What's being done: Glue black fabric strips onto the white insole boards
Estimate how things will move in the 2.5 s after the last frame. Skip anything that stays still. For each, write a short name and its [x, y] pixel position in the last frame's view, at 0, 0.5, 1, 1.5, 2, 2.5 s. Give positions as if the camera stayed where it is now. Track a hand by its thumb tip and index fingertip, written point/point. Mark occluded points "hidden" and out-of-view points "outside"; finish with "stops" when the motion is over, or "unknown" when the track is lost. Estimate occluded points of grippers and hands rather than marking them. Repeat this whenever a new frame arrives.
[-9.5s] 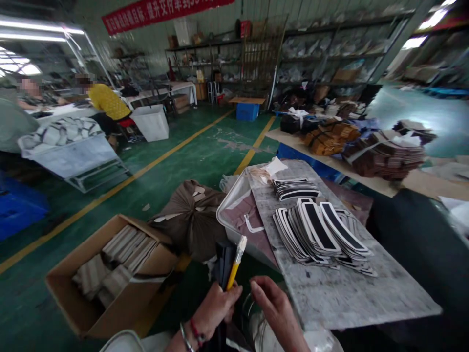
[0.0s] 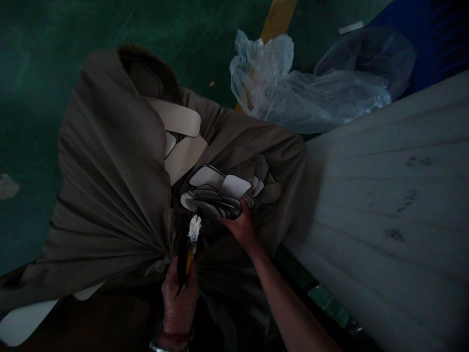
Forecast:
yellow-handled glue brush: [191, 246] [189, 244] [188, 246] [189, 244] [189, 238] [190, 235]
stack of insole boards: [215, 202] [212, 204] [204, 203] [219, 201] [218, 178] [209, 187]
left hand: [190, 263]/[193, 257] [190, 260]/[190, 256] [190, 262]/[190, 254] [189, 262]/[187, 253] [191, 257]/[190, 248] [192, 252]/[192, 247]
right hand: [219, 217]/[238, 198] [219, 219]/[235, 198] [211, 225]/[222, 203] [224, 216]/[232, 201] [220, 196]/[235, 178] [214, 207]/[229, 193]

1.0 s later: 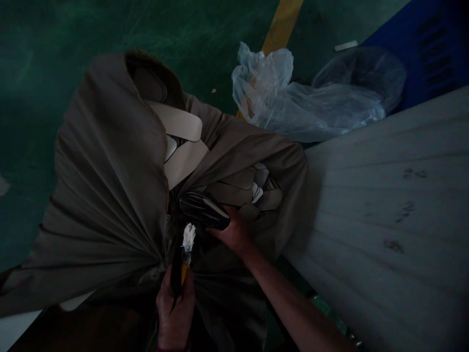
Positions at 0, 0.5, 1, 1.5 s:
yellow-handled glue brush: [186, 254] [187, 251] [188, 245] [189, 243]
black fabric strips: [176, 267] [176, 267] [177, 261] [180, 258]
stack of insole boards: [204, 209] [219, 208] [219, 184] [210, 192]
left hand: [188, 271]/[188, 262] [187, 270]/[185, 261] [189, 265]/[188, 256] [190, 260]/[191, 255]
right hand: [210, 232]/[222, 209] [225, 223]/[233, 207] [221, 202]/[236, 185] [214, 213]/[229, 199]

